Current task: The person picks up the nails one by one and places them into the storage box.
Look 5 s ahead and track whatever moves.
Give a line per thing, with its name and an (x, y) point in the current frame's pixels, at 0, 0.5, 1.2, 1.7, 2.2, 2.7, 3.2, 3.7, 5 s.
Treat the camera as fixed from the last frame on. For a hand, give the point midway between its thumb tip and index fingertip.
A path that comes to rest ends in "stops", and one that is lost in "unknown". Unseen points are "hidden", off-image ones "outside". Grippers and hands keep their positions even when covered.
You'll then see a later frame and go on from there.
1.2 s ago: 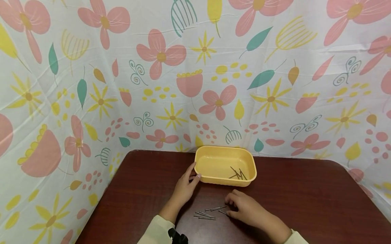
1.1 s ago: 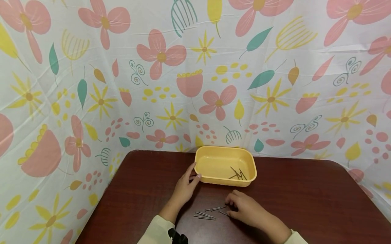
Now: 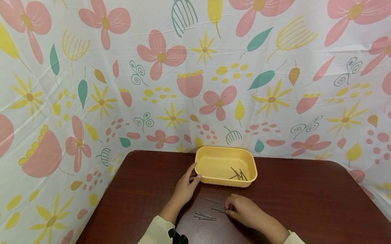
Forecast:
steel nail: (224, 211) (224, 211) (224, 209) (224, 209) (225, 198) (225, 185) (228, 169) (230, 162) (227, 176)
right hand: (233, 212) (233, 212) (235, 211) (234, 209) (233, 199) (232, 187) (235, 172) (236, 163) (240, 157)

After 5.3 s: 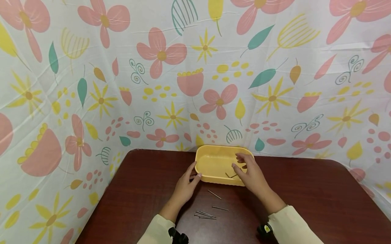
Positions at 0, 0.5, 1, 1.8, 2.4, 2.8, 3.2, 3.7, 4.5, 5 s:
right hand: (240, 159) (238, 167) (231, 181) (224, 193) (223, 194) stops

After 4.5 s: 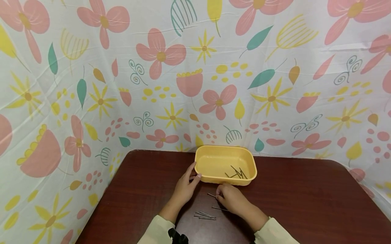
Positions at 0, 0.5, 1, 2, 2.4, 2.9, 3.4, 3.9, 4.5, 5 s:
steel nail: (213, 195) (213, 196) (211, 192) (215, 177) (222, 170) (227, 166) (220, 177) hidden hidden hidden
right hand: (224, 197) (223, 198) (221, 195) (225, 181) (232, 174) (237, 170) (235, 168) (233, 167) (230, 173) (226, 185)

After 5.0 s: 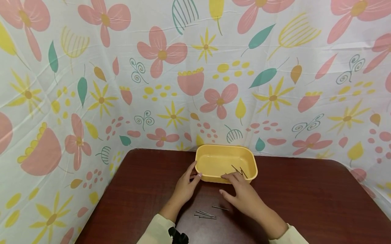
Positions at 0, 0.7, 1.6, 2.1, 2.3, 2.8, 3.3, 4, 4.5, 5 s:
steel nail: (221, 208) (221, 208) (218, 206) (218, 206) (218, 206) (217, 203) (217, 186) (222, 173) (224, 171) (225, 170)
right hand: (227, 184) (223, 205) (227, 207) (227, 207) (227, 207) (225, 201) (226, 189) (230, 176) (232, 174) (232, 172)

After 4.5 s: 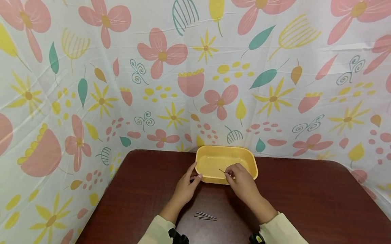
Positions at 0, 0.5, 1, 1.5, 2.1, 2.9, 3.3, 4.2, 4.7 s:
right hand: (232, 175) (233, 173) (231, 170) (230, 171) (235, 169) (248, 166) (256, 167) (261, 169) (261, 169)

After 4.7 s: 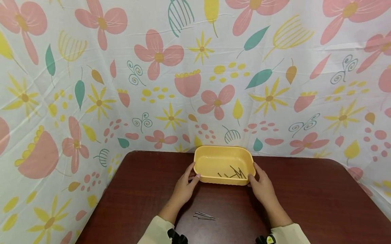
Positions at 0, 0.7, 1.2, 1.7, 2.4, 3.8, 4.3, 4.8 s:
left hand: (203, 168) (202, 167) (200, 168) (208, 179) (215, 207) (211, 213) stops

